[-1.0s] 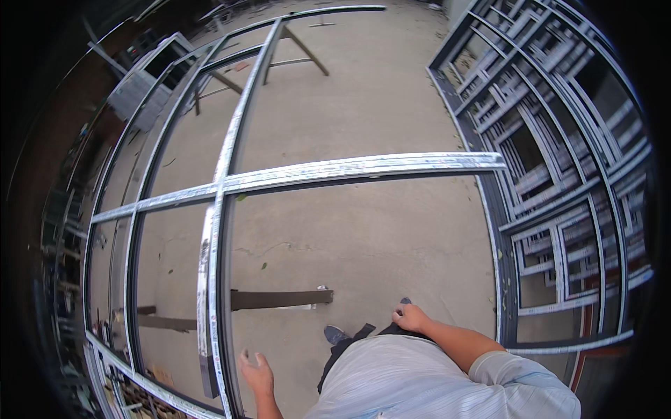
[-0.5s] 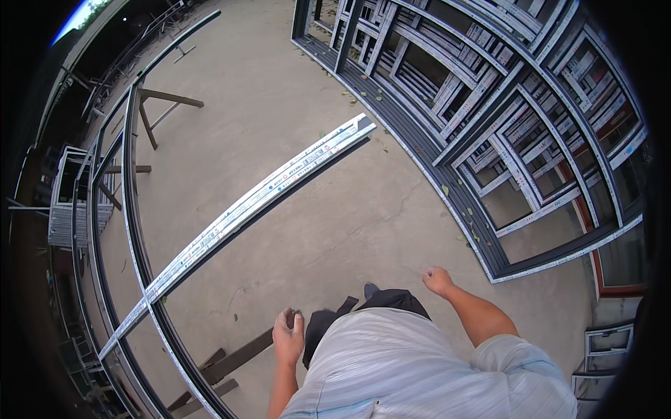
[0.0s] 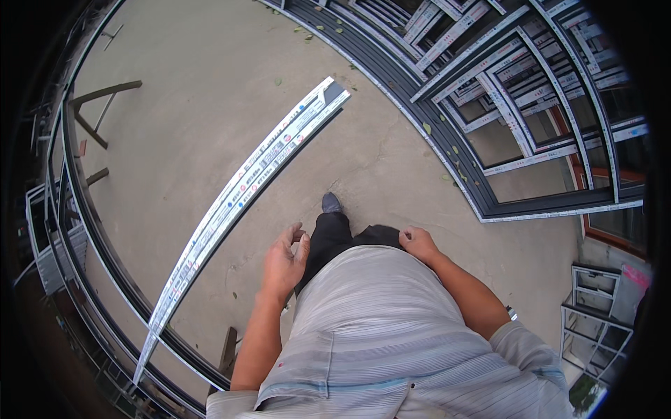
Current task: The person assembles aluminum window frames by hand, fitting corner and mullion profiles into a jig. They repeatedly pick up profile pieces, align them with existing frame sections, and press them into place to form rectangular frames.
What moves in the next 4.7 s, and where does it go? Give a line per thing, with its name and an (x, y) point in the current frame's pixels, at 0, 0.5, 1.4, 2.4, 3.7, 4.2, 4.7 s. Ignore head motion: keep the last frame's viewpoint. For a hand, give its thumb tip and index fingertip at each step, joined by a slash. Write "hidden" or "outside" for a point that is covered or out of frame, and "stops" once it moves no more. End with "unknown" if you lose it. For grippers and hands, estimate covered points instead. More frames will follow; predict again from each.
left hand: (306, 237)/(299, 226) (309, 96)/(301, 84) (317, 89)/(317, 104) (236, 74)/(246, 77) (100, 150)/(106, 150) (71, 177)/(75, 178) (74, 174)/(78, 172)
right hand: (402, 235)/(403, 236) (383, 178)/(383, 182) (390, 45)/(387, 51) (229, 7)/(235, 11) (101, 99)/(107, 96) (63, 156)/(67, 154) (66, 172)/(74, 166)

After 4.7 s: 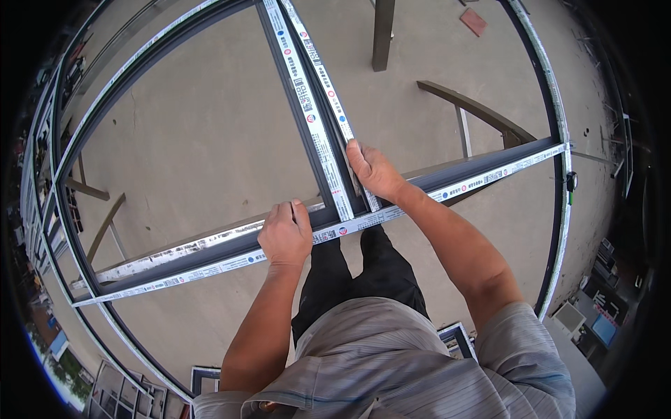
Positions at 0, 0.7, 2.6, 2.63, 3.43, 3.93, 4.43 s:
short aluminum mullion profile: (328, 91) (322, 74) (347, 150) (348, 150) (345, 155) (336, 158) (330, 132)
left hand: (297, 202)/(294, 214) (290, 207)/(288, 218) (287, 198)/(281, 208) (287, 198)/(282, 208) (284, 198)/(278, 207) (285, 198)/(277, 210) (285, 202)/(281, 213)
right hand: (350, 140)/(348, 162) (347, 146)/(352, 166) (339, 135)/(332, 151) (338, 133)/(330, 150) (328, 127)/(325, 147) (324, 132)/(325, 150) (324, 143)/(333, 163)

